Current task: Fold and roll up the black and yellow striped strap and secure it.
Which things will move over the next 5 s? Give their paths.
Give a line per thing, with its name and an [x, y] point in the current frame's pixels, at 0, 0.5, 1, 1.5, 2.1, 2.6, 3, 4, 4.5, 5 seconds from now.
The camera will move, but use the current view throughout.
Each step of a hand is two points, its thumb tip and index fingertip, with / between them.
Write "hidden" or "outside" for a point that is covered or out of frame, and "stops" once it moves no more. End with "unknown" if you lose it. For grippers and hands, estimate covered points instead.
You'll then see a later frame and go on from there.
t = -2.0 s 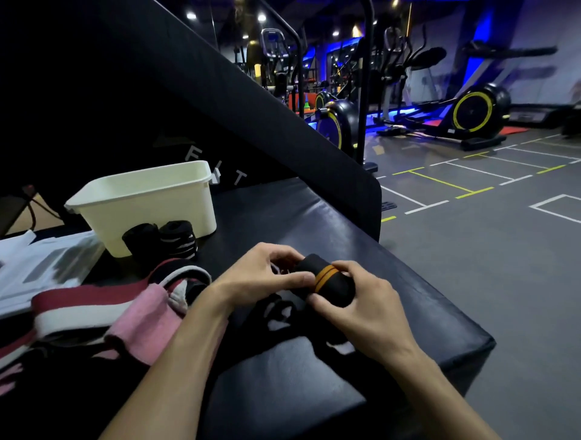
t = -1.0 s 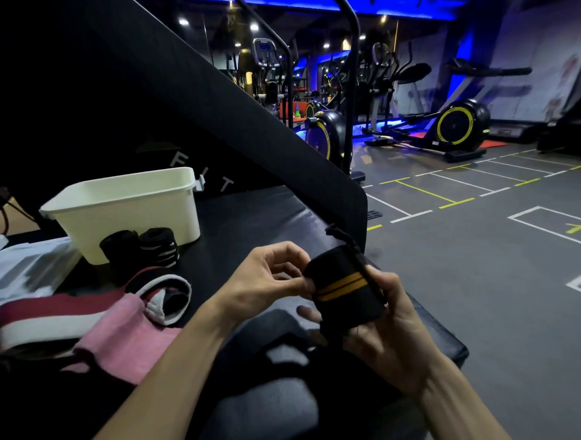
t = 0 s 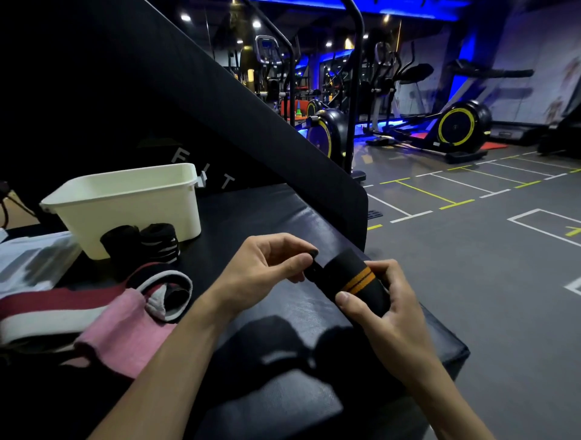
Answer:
black strap with yellow stripes: [354, 282] [357, 278] [346, 280] [347, 280] [347, 275] [339, 278] [327, 275] [343, 269] [345, 271] [345, 277]
left hand: [309, 258]/[315, 253] [297, 238]/[304, 253] [315, 256]/[308, 271] [321, 263]/[322, 272] [311, 250]/[318, 259] [315, 262]/[324, 267] [307, 249]/[312, 255] [313, 250]/[316, 259] [315, 255]/[320, 260] [320, 265]/[323, 265]
right hand: [343, 299]/[358, 275] [347, 284]/[356, 269] [342, 273]/[335, 276] [362, 260]/[320, 268] [363, 259]/[329, 262] [350, 257]/[310, 264] [350, 263]/[351, 260] [323, 291]/[345, 256] [334, 291]/[361, 239] [327, 304]/[340, 259]

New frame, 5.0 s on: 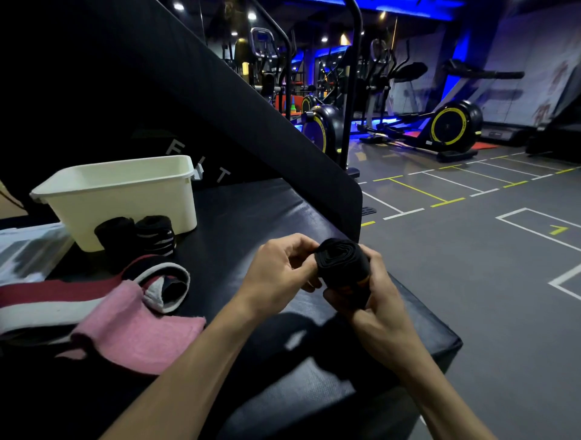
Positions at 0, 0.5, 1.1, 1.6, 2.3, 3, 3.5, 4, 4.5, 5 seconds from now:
black strap with yellow stripes: [344, 269] [332, 292] [338, 280] [310, 255] [313, 260] [311, 256] [313, 247] [325, 248] [329, 257] [328, 258]
left hand: [320, 258]/[322, 258] [311, 271]/[314, 281] [321, 259]/[332, 248] [313, 262]/[309, 231] [321, 274]/[305, 244] [322, 267]/[300, 241] [316, 245]/[295, 239] [312, 239]/[316, 240] [327, 246]/[344, 249] [314, 235]/[349, 253]
right hand: [326, 296]/[340, 252] [325, 323]/[321, 270] [325, 297]/[337, 252] [356, 270]/[361, 268] [371, 268]/[363, 265] [358, 267]/[357, 267] [344, 256]/[357, 268] [370, 241]/[370, 256] [349, 246]/[352, 252] [364, 244]/[356, 256]

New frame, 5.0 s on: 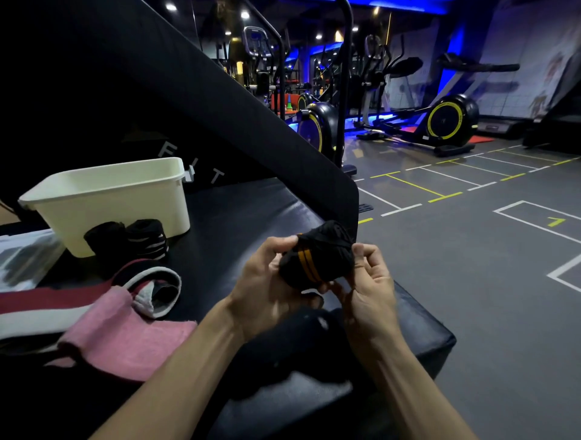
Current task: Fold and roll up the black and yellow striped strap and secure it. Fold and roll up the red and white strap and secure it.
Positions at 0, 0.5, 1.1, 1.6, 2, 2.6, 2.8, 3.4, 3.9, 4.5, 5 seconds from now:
black strap with yellow stripes: [318, 258] [299, 254] [300, 285] [306, 279] [282, 249] [320, 253] [321, 257] [329, 267] [277, 287] [154, 307] [25, 250]
left hand: [302, 235]/[339, 253] [294, 237]/[318, 275] [303, 262]/[312, 295] [308, 241]/[304, 290] [280, 218]/[276, 246] [308, 246]/[308, 224] [312, 260]/[307, 234] [327, 282]/[319, 233] [274, 306]/[258, 266] [173, 333]/[163, 260] [49, 246]/[12, 234]
right hand: [354, 243]/[346, 256] [333, 244]/[326, 266] [331, 253]/[307, 248] [312, 265]/[304, 268] [341, 256]/[326, 271] [348, 248]/[301, 265] [348, 245]/[298, 259] [327, 256]/[311, 259] [290, 270]/[269, 266] [183, 299]/[193, 286] [175, 321]/[170, 311]

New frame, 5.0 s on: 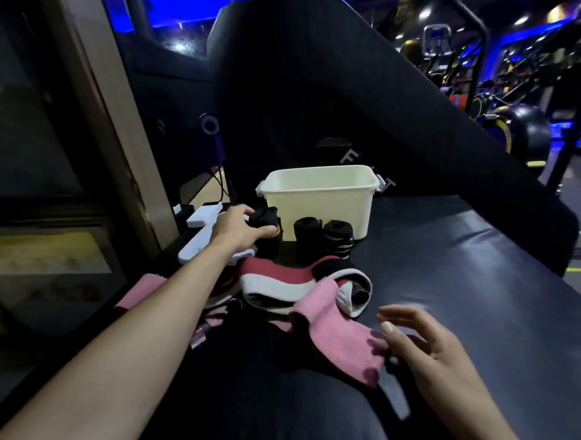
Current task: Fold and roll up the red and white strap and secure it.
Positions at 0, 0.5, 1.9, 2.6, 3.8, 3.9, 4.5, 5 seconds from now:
black strap with yellow stripes: [266, 230] [280, 234] stops
red and white strap: [292, 280] [292, 280] outside [530, 356] [515, 346] [516, 341] [514, 334] [514, 334]
left hand: [277, 229]/[255, 215] [284, 243]/[276, 232] [546, 181]/[509, 207] [425, 254]/[433, 242] [479, 296]/[459, 269] [471, 290]/[455, 263] [447, 285]/[450, 272] [212, 280]/[207, 260]
right hand: [382, 331]/[378, 319] [381, 337]/[381, 327] outside [579, 387]/[568, 347] [531, 390]/[512, 358] [532, 399]/[509, 354] [559, 376]/[545, 358] [455, 367]/[448, 359]

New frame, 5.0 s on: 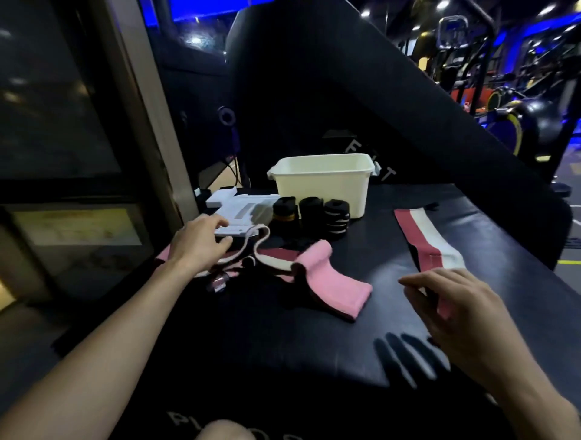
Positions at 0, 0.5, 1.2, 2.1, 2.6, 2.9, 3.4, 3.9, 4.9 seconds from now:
red and white strap: [247, 243] [250, 232] [308, 205] [403, 235] [478, 226] [500, 219] [494, 243] [476, 249] [450, 263]
left hand: [231, 240]/[228, 225] [236, 226]/[230, 235] [353, 158]/[352, 165] [381, 248]/[414, 195] [428, 250]/[437, 235] [446, 222]/[466, 220] [437, 263]/[448, 247] [434, 310]/[447, 300] [447, 314]/[442, 297]
right hand: [411, 296]/[406, 289] [398, 301]/[390, 286] [438, 266]/[439, 221] [457, 179]/[455, 190] [514, 95]/[506, 122] [549, 80]/[536, 106] [492, 192]/[498, 161] [477, 185]/[481, 197] [428, 238]/[446, 236]

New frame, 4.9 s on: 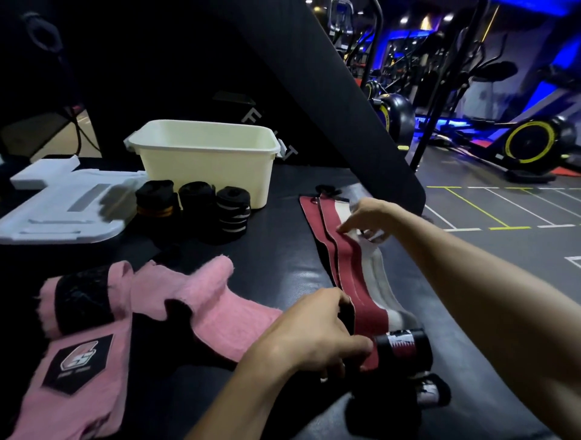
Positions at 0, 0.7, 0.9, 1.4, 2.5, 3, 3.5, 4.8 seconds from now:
red and white strap: [329, 252] [329, 252] [329, 252] [329, 252] [453, 415] [458, 395] [471, 397] [361, 307]
red and white strap: [363, 268] [353, 260] [353, 259] [356, 265] [395, 289] [395, 289] [396, 289] [371, 278]
left hand: [371, 344]/[364, 319] [366, 323]/[356, 318] [367, 322]/[355, 315] [363, 321]/[364, 320] [432, 358]/[438, 354] [417, 349]/[439, 353] [421, 361]/[440, 346] [349, 231]/[326, 232]
right hand: [336, 233]/[353, 230] [329, 200]/[330, 194] [331, 214]/[333, 220] [393, 273]/[394, 268] [445, 401]/[447, 386] [460, 380]/[459, 366] [461, 380]/[478, 371] [446, 372]/[443, 369]

